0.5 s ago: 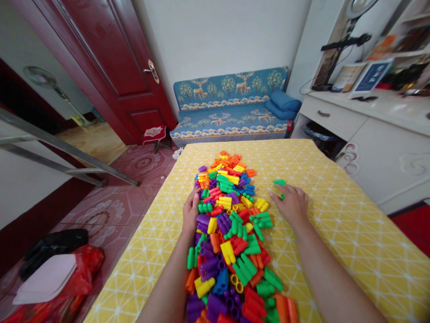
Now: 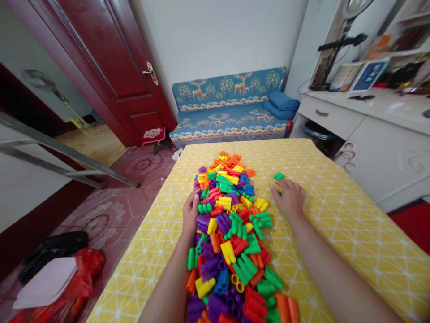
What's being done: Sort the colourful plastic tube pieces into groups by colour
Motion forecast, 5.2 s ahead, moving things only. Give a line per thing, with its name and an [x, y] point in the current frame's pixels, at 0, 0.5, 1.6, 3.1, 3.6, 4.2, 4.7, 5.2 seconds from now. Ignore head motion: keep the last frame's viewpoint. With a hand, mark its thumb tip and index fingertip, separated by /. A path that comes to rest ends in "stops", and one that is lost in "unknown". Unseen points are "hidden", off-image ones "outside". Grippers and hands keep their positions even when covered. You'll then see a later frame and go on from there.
green plastic tube piece: [279, 177] [278, 165] [277, 161] stops
green plastic tube piece: [279, 191] hidden [290, 174] [279, 167] stops
yellow plastic tube piece: [261, 204] [261, 204] [261, 204] [260, 204] [283, 191] [283, 200] [288, 192] [287, 187]
right hand: [273, 187]/[276, 183] [265, 178]/[271, 171] [279, 183]/[285, 179] [264, 208]/[258, 197] [286, 194]/[281, 185] [281, 201]/[276, 191] [286, 192]/[289, 184] [278, 194]/[279, 192]

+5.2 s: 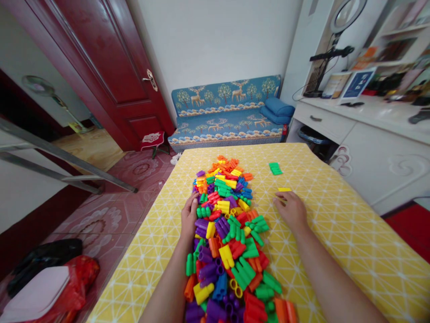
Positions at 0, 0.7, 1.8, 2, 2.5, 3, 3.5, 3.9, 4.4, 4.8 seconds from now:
yellow plastic tube piece: [284, 190] [280, 182] [276, 176] stops
yellow plastic tube piece: [243, 205] [243, 205] [243, 205] [243, 205] [245, 204] [251, 197] [264, 198] [265, 193] [281, 193] [281, 193]
green plastic tube piece: hidden hidden hidden hidden [250, 206] [261, 203] [276, 200] [277, 199] [275, 205] [275, 205]
right hand: [276, 198]/[276, 196] [268, 197]/[275, 187] [264, 198]/[267, 190] [257, 200]/[254, 193] [244, 209]/[240, 200] [256, 199]/[254, 194] [270, 196]/[267, 193] [268, 195]/[269, 195] [288, 192]/[289, 189] [283, 194]/[283, 190]

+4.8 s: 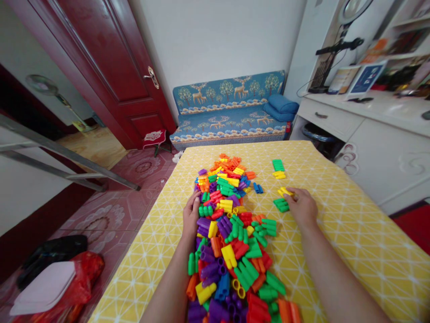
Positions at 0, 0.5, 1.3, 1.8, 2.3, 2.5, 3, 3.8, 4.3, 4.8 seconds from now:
yellow plastic tube piece: [284, 192] [279, 191] [276, 187] [273, 183] stops
green plastic tube piece: [282, 205] [282, 205] [282, 205] [282, 205] [282, 205] [280, 201] [279, 211] [276, 200] [271, 205] [280, 199]
right hand: [287, 193]/[286, 189] [286, 191]/[283, 188] [276, 193]/[276, 190] [271, 194]/[273, 186] [274, 192]/[273, 188] [273, 193]/[273, 195] [271, 194]/[280, 207] [264, 197]/[263, 196] [261, 206]/[261, 197] [272, 196]/[275, 188]

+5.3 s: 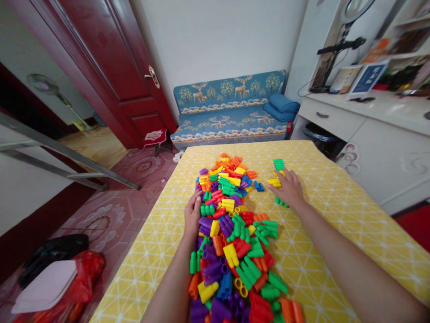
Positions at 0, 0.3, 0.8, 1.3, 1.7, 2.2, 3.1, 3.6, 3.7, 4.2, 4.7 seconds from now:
yellow plastic tube piece: [282, 173] [279, 176] [291, 175] [305, 173] [319, 171] [319, 175] stops
yellow plastic tube piece: [274, 182] [274, 184] [288, 181] [322, 181] [309, 175] stops
green plastic tube piece: [282, 202] [282, 202] [282, 202] [282, 202] [282, 202] [282, 202] [283, 179] stops
right hand: [271, 185]/[276, 173] [270, 186]/[273, 179] [284, 183]/[294, 177] [315, 179]/[329, 176] [306, 175]/[313, 167] [305, 184]/[319, 177] [274, 196]/[279, 183] [266, 195]/[275, 186] [263, 200]/[268, 190] [251, 217]/[246, 204] [251, 225]/[243, 215]

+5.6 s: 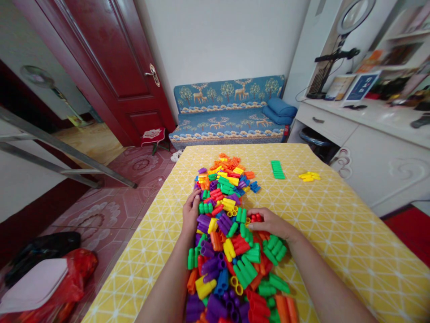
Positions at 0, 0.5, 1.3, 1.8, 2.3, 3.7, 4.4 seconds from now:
right hand: [248, 227]/[241, 219] [247, 226]/[243, 216] [248, 214]/[245, 207] stops

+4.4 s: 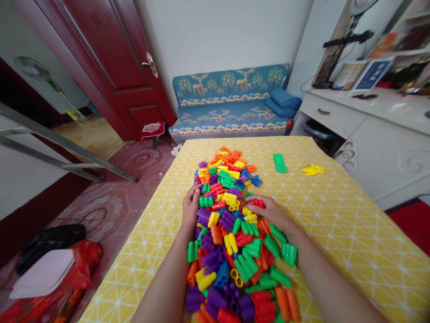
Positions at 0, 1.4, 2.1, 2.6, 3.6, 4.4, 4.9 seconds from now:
red plastic tube piece: [258, 204] [259, 206] [255, 209] [263, 211] stops
green plastic tube piece: hidden hidden [246, 206] [253, 198] [274, 195] [295, 204] [292, 177]
green plastic tube piece: [290, 254] [290, 254] [290, 254] [290, 254] [290, 254] [300, 222] hidden
right hand: [248, 206]/[245, 202] [249, 207]/[244, 196] [245, 210]/[241, 203] [251, 202]/[249, 198] [273, 199]/[269, 192] [294, 220]/[289, 213] [292, 181]/[289, 174]

